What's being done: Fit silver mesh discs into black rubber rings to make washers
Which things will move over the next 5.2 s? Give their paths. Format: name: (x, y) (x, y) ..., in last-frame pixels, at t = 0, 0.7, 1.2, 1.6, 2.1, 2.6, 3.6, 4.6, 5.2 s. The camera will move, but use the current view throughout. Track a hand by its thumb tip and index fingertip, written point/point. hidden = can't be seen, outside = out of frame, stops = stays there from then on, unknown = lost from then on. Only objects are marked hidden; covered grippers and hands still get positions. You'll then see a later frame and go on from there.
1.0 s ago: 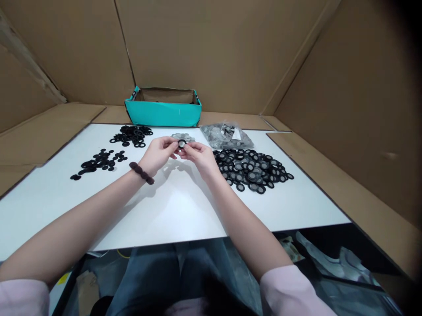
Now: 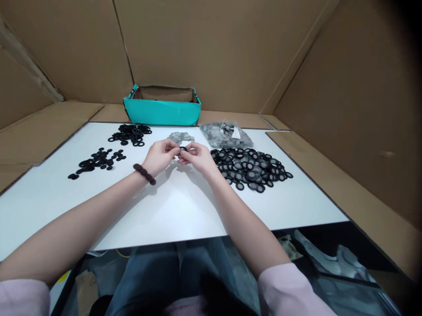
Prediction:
right hand: (177, 153)/(184, 153) (178, 150)/(182, 150) (178, 155)/(180, 154) (177, 154)/(183, 153) (176, 154)/(182, 152) (180, 153)/(181, 152) (180, 153)/(182, 151) (181, 148)/(179, 145) (181, 156)/(182, 158)

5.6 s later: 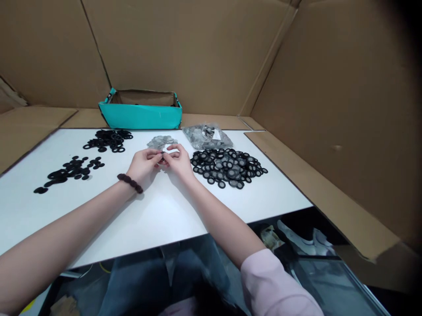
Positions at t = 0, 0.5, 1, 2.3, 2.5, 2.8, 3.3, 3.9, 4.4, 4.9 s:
black rubber ring with silver mesh: (162, 154) (162, 153) (163, 156) (162, 158) (161, 159) (162, 162) (162, 163) (218, 145) hidden hidden
left hand: (166, 154)/(164, 154) (164, 153)/(162, 157) (165, 157)/(167, 158) (166, 161)/(165, 160) (165, 161)/(165, 160) (166, 163)/(167, 163) (166, 164)/(166, 166) (111, 143)/(113, 143) (112, 148)/(115, 149) (120, 138)/(119, 133)
right hand: (164, 153)/(165, 151) (164, 152)/(160, 148) (166, 154)/(156, 154) (166, 157)/(158, 155) (165, 157)/(157, 155) (164, 159)/(157, 157) (164, 159)/(156, 158) (220, 143)/(217, 144) (202, 142)/(201, 142) (158, 145)/(153, 141)

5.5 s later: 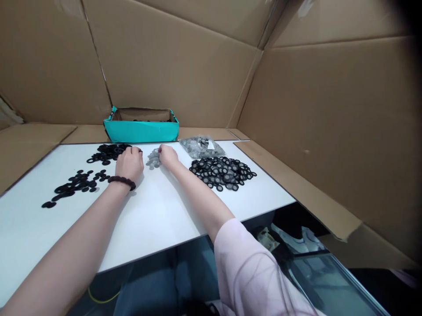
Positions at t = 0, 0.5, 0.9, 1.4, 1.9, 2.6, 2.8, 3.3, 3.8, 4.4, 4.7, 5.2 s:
black rubber ring: (140, 152) (141, 152) (142, 152) (165, 165) (169, 168) (169, 173) stops
silver mesh disc: hidden hidden (165, 143) (168, 170) (169, 171) stops
left hand: (141, 154)/(139, 152) (143, 154)/(141, 153) (145, 154)/(142, 149) (162, 165)/(166, 162) (169, 167)/(169, 166) (174, 172)/(169, 171) (171, 173)/(168, 170) (171, 171)/(168, 173) (175, 169)/(170, 168) (168, 169)/(168, 175) (169, 168)/(170, 174) (171, 172)/(169, 177)
right hand: (162, 154)/(159, 153) (162, 153)/(160, 148) (167, 155)/(162, 148) (169, 171)/(168, 170) (167, 171)/(168, 173) (168, 171)/(172, 176) (168, 171)/(170, 174) (170, 174)/(171, 174) (170, 169)/(172, 171) (169, 171)/(173, 173) (169, 169)/(173, 174) (170, 166)/(174, 173)

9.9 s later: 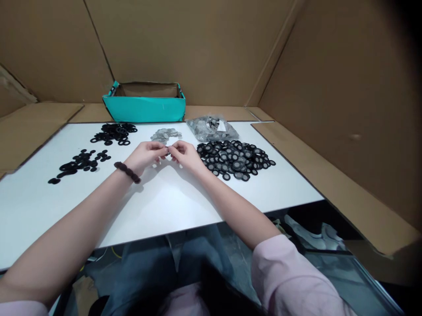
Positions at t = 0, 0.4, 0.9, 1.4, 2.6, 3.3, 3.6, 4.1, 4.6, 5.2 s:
left hand: (171, 151)/(168, 155) (173, 150)/(170, 156) (168, 156)/(166, 160) (169, 153)/(166, 158) (165, 150)/(167, 152) (167, 149)/(165, 155) (166, 149)/(167, 152) (160, 149)/(158, 155) (162, 146)/(160, 154) (162, 149)/(164, 154)

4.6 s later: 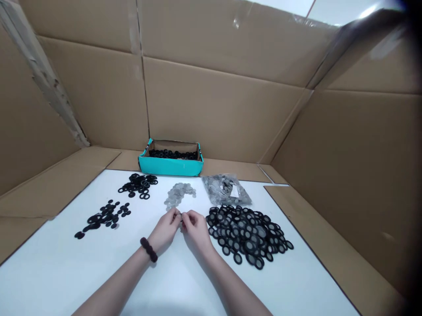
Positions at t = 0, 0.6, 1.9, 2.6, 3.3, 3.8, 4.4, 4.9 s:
right hand: (183, 213)/(183, 224) (182, 216)/(183, 222) (185, 218)/(183, 225) (184, 218)/(184, 221) (186, 217)/(182, 216) (187, 216)/(182, 213) (186, 215)/(180, 212) (188, 214)/(185, 210)

